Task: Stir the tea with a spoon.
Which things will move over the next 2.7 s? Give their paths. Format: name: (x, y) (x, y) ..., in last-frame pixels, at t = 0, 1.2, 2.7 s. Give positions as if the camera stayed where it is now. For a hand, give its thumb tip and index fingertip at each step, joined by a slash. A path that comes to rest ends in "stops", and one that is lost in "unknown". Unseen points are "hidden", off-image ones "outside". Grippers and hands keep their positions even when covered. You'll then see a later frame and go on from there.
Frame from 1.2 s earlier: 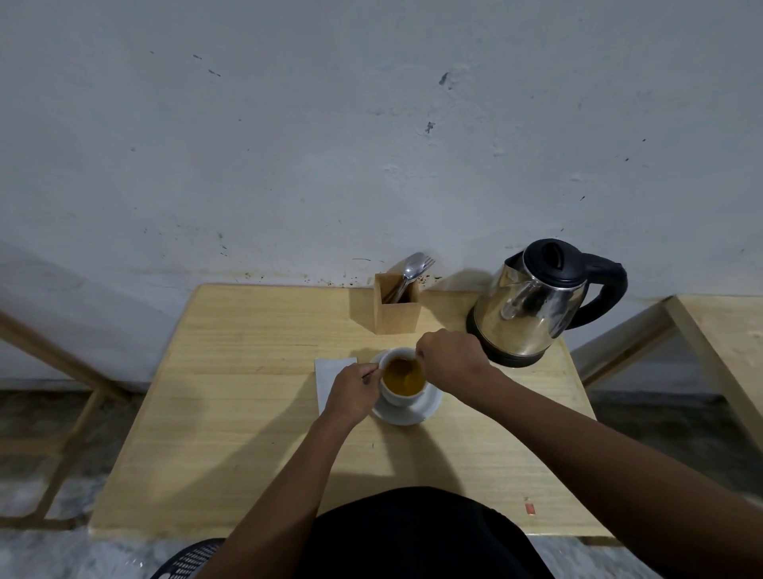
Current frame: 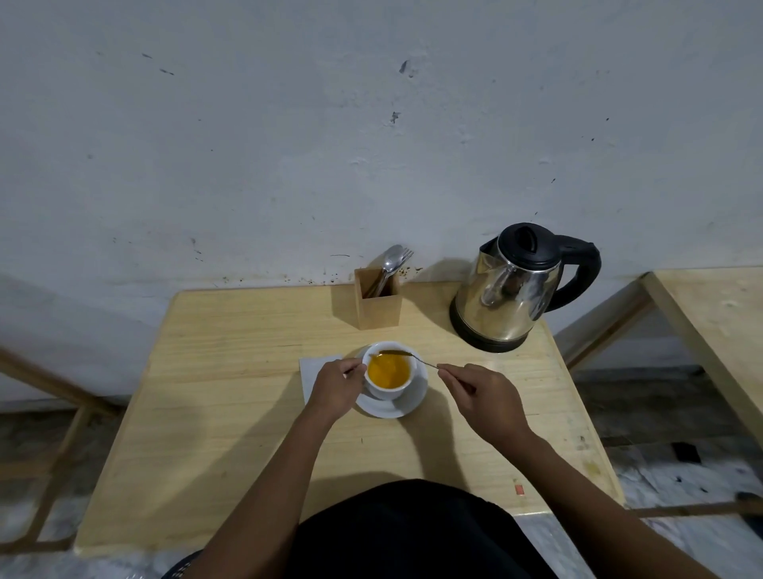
metal spoon: (418, 359) (428, 363) (442, 365)
right hand: (443, 376)/(436, 371) (449, 383)/(444, 372) (453, 382)/(451, 390)

